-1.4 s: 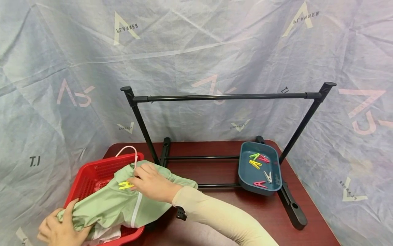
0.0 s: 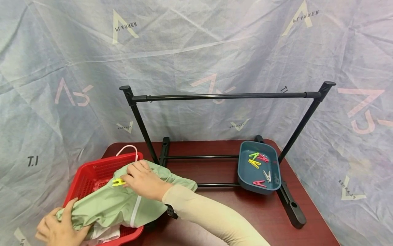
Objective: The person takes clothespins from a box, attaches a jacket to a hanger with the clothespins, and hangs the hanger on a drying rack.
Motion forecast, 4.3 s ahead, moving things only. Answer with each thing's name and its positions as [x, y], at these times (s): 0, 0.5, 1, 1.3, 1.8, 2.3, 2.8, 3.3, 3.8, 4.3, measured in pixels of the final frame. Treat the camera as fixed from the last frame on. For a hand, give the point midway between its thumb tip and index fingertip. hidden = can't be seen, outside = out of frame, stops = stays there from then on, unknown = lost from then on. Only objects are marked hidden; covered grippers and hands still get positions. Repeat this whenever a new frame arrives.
right hand: [122, 183] [122, 181] [122, 180] [122, 179] [124, 176] [126, 176] [122, 177] [121, 180] [124, 181] [127, 182]

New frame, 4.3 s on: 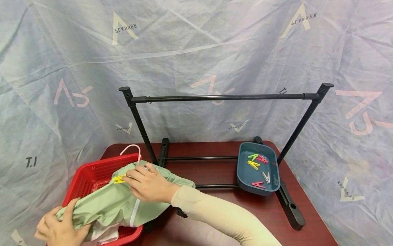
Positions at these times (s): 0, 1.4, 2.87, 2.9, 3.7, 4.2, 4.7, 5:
right hand: [126, 183] [153, 175] [176, 168] [176, 168] [183, 165] [189, 161] [197, 159] [200, 157]

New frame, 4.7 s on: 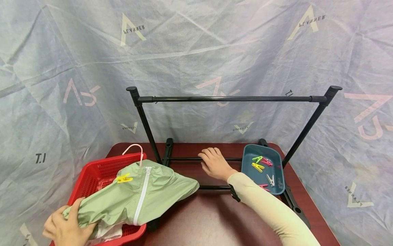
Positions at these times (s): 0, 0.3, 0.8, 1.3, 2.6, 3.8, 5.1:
right hand: [201, 159] [204, 158] [208, 157] [213, 157] [225, 154] [236, 152] [249, 155]

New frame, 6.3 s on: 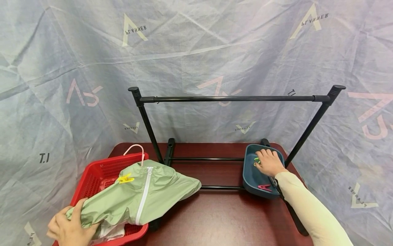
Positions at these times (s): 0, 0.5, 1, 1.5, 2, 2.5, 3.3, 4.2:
right hand: [257, 159] [259, 162] [260, 165] [261, 166] [260, 166] [262, 166] [262, 168] [263, 169]

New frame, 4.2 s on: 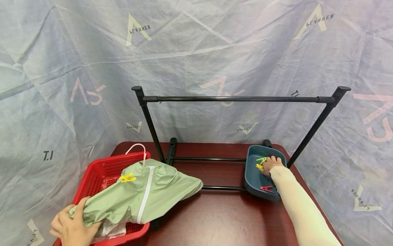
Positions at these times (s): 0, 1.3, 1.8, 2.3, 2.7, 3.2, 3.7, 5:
yellow clothespin: [260, 167] [259, 166] [260, 163] [259, 162] [259, 160] [258, 158] [256, 156] [252, 154]
right hand: [265, 171] [262, 166] [262, 165] [262, 163] [262, 161] [261, 160] [259, 160] [257, 158]

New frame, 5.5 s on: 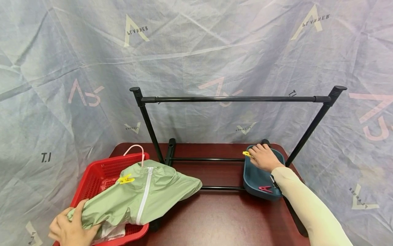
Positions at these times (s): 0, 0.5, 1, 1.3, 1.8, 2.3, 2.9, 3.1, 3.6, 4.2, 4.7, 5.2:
yellow clothespin: [247, 154] [244, 154] [239, 156] [235, 157] [233, 159] [231, 160] [229, 162] [228, 163] [226, 165] [223, 168] [219, 171] [216, 173]
right hand: [252, 157] [247, 157] [243, 158] [239, 160] [236, 161] [233, 162] [232, 163] [232, 165] [230, 166] [226, 169] [222, 173] [220, 175]

